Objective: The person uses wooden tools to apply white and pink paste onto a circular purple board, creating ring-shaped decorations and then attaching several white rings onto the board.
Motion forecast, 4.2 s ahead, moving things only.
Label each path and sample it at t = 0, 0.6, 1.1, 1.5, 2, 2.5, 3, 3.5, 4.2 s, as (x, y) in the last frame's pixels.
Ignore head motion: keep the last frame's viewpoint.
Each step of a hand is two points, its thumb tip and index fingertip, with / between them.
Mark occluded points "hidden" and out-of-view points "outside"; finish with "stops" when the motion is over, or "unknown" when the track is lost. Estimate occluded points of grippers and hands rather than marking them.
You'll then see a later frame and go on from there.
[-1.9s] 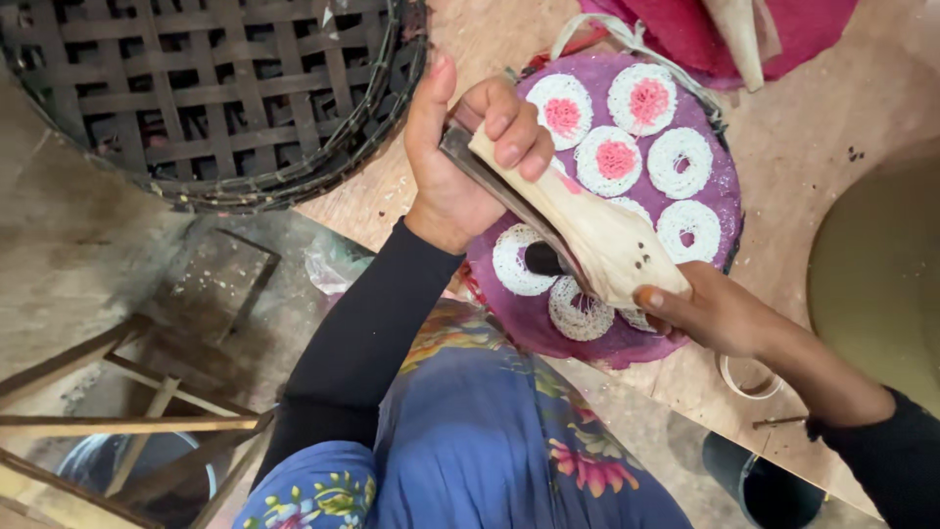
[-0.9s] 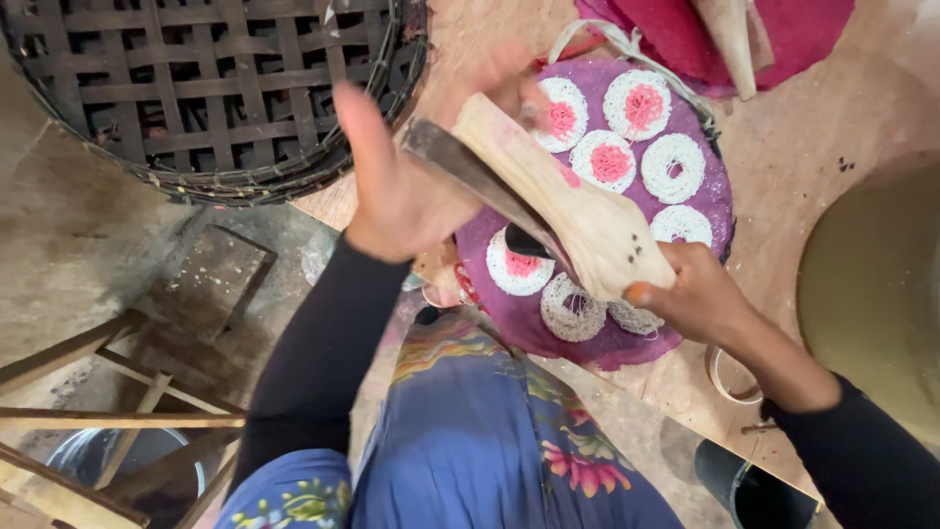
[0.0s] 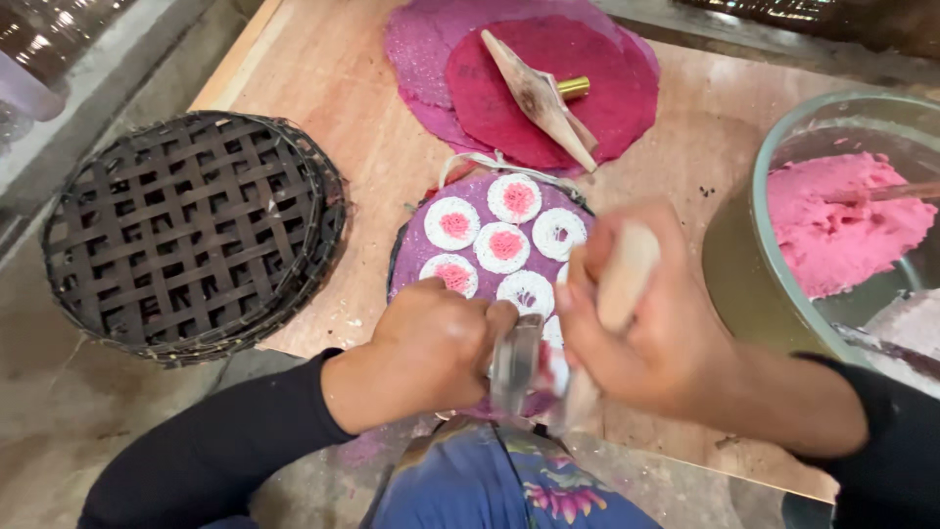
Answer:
light wooden press plunger: (609, 301) (866, 277) (493, 225) (479, 232) (454, 240) (490, 240) (485, 212) (533, 168) (444, 177)
dough press barrel with dark wooden handles: (514, 360) (548, 404) (485, 368) (501, 360) (495, 357) (519, 359) (515, 333) (597, 303) (538, 258)
wooden-handled pink dough spatula: (889, 193) outside outside outside (929, 266) (855, 270) outside (794, 294) (599, 241)
left hand: (488, 373)/(485, 342) (560, 448)/(593, 406) (480, 329)/(469, 292) (485, 331)/(471, 301) (458, 341)/(450, 312) (495, 330)/(490, 307) (512, 286)/(507, 257) (603, 245)/(606, 228) (512, 192)/(455, 189)
right hand: (574, 291)/(604, 251) (625, 323)/(645, 278) (876, 178)/(881, 156) outside (855, 224)/(857, 228) (776, 227)/(777, 233) (847, 250)/(844, 255) (761, 317)/(755, 291) (625, 316)/(634, 271)

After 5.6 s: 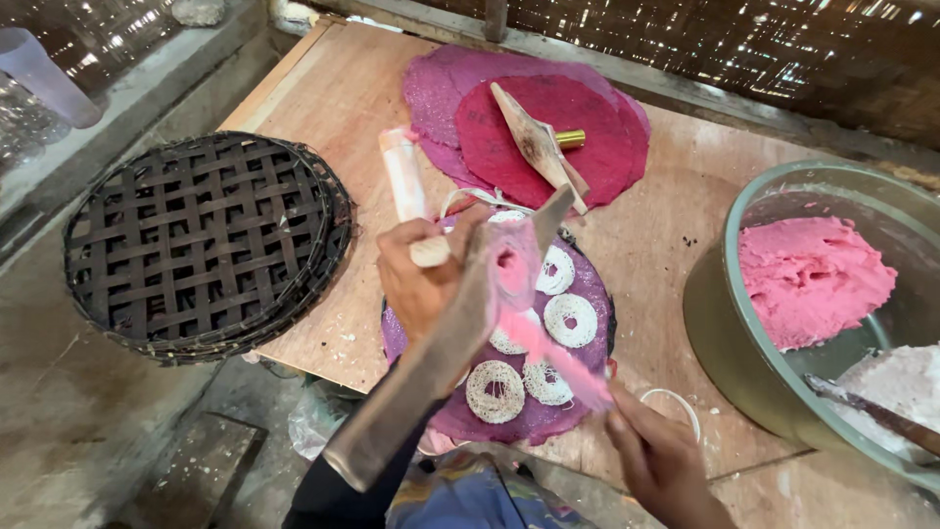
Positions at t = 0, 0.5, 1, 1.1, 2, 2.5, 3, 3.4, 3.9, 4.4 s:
light wooden press plunger: (414, 213) (534, 338) (640, 338) (650, 329) (565, 368) (607, 358) (566, 350) (567, 355) (545, 362) (526, 366)
dough press barrel with dark wooden handles: (502, 272) (356, 263) (372, 304) (405, 345) (458, 393) (457, 380) (425, 389) (449, 383) (431, 377) (414, 377)
wooden-handled pink dough spatula: (580, 379) (781, 330) (781, 330) (781, 330) (781, 330) hidden hidden hidden hidden hidden
left hand: (482, 243)/(442, 228) (443, 290)/(418, 258) (472, 337)/(447, 305) (493, 365)/(469, 326) (535, 428)/(523, 398) (478, 431)/(487, 297) (323, 326)/(420, 240) (354, 315)/(400, 288) (365, 305)/(404, 282) (362, 304)/(397, 283)
right hand: (628, 409)/(626, 379) (684, 334)/(679, 314) (666, 336)/(584, 327) (673, 343)/(610, 311) (557, 450)/(584, 323) (687, 430)/(627, 397) (683, 384)/(649, 408) (698, 389)/(670, 393) (650, 392)/(634, 384) (606, 394)/(607, 408)

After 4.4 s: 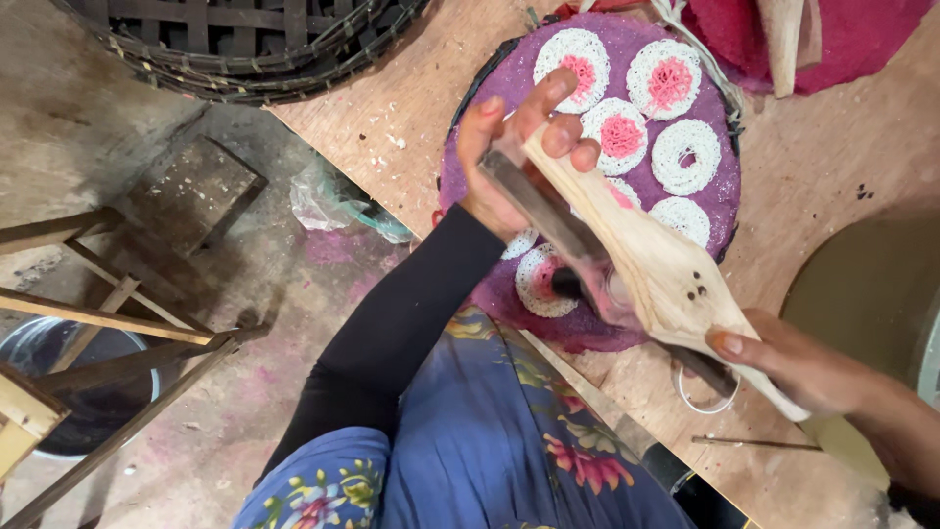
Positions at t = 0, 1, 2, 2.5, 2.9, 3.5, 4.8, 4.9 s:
light wooden press plunger: (664, 279) outside (853, 57) (881, 77) stops
dough press barrel with dark wooden handles: (595, 279) (933, 127) (888, 102) (924, 113) stops
round purple tray with dough rings: (590, 179) (590, 179) (590, 179) (619, 203) (695, 117) outside (841, 121) (732, 170)
red plastic string: hidden (439, 220) (444, 225) (435, 220) (527, 196) (858, 111) outside outside
left hand: (492, 95)/(557, 87) (449, 262)/(440, 244) (449, 235)/(442, 239) (434, 233)/(437, 234) (383, 162)/(403, 150) outside outside outside
right hand: (713, 338)/(684, 338) (845, 246)/(842, 199) (757, 170)/(759, 174) (781, 191)/(755, 181) (911, 167)/(873, 133) outside outside (912, 307)/(885, 262)

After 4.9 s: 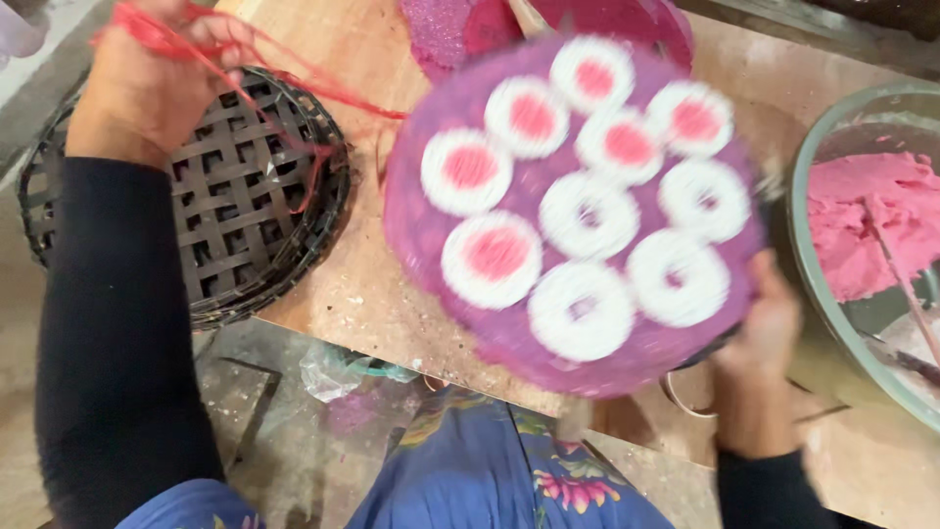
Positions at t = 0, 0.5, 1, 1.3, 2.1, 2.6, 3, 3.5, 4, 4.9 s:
light wooden press plunger: (649, 108) (649, 108) (660, 103) (675, 79) (508, 238) (472, 258) (464, 260) (441, 279) (475, 264) (515, 281)
dough press barrel with dark wooden handles: (689, 117) (689, 117) (700, 115) (720, 113) (447, 290) (420, 303) (411, 302) (404, 312) (419, 296) (477, 298)
round purple tray with dough rings: (576, 213) (498, 250) (482, 247) stops
red plastic string: (235, 66) (343, 67) (298, 157) stops
left hand: outside/(224, 4) outside (109, 63)/(104, 50) (221, 166)/(188, 131) (209, 201)/(324, 113) (221, 233)/(274, 207) (220, 238)/(282, 221) (248, 248)/(282, 254) (239, 212)/(295, 234) (340, 206)/(374, 229)
right hand: (762, 250)/(728, 226) (608, 318)/(596, 315) (663, 162)/(732, 121) (671, 141)/(730, 118) (603, 273)/(577, 279) (596, 284)/(578, 275) (591, 281)/(566, 272) (528, 302)/(529, 290) (587, 299)/(574, 283) (601, 310)/(618, 301)

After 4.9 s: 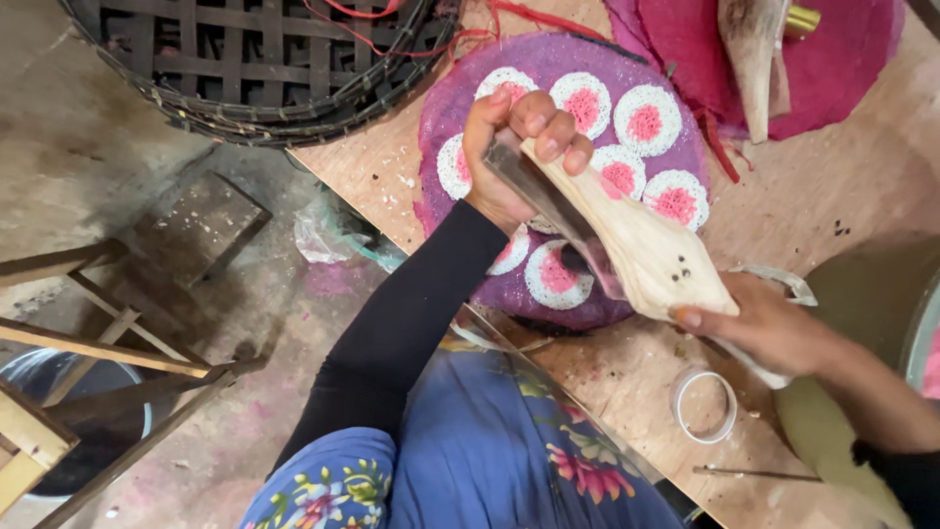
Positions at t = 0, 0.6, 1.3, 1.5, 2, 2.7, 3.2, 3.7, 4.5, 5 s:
light wooden press plunger: (646, 257) outside (931, 339) (871, 296) (667, 170) (576, 139) (601, 158) (592, 260) (764, 268) (806, 152)
dough press barrel with dark wooden handles: (595, 257) (816, 269) (793, 285) (742, 264) (569, 184) (525, 159) (531, 162) (540, 277) (668, 242) (835, 186)
round purple tray with dough rings: (564, 176) (556, 173) (533, 199) (531, 186) stops
left hand: (501, 81)/(533, 128) (629, 348)/(626, 316) (527, 367)/(538, 358) (468, 351)/(493, 334) outside outside/(420, 14) outside/(411, 17) (398, 102)/(438, 148) (439, 90)/(475, 32) (374, 277)/(395, 279)
right hand: (684, 316)/(691, 311) (911, 423)/(793, 319) (898, 420)/(790, 304) (846, 388)/(745, 281) (717, 247)/(650, 205) (630, 192)/(617, 223) (651, 234)/(636, 216) (635, 310)/(619, 307) (714, 339)/(702, 261) (755, 218)/(839, 209)

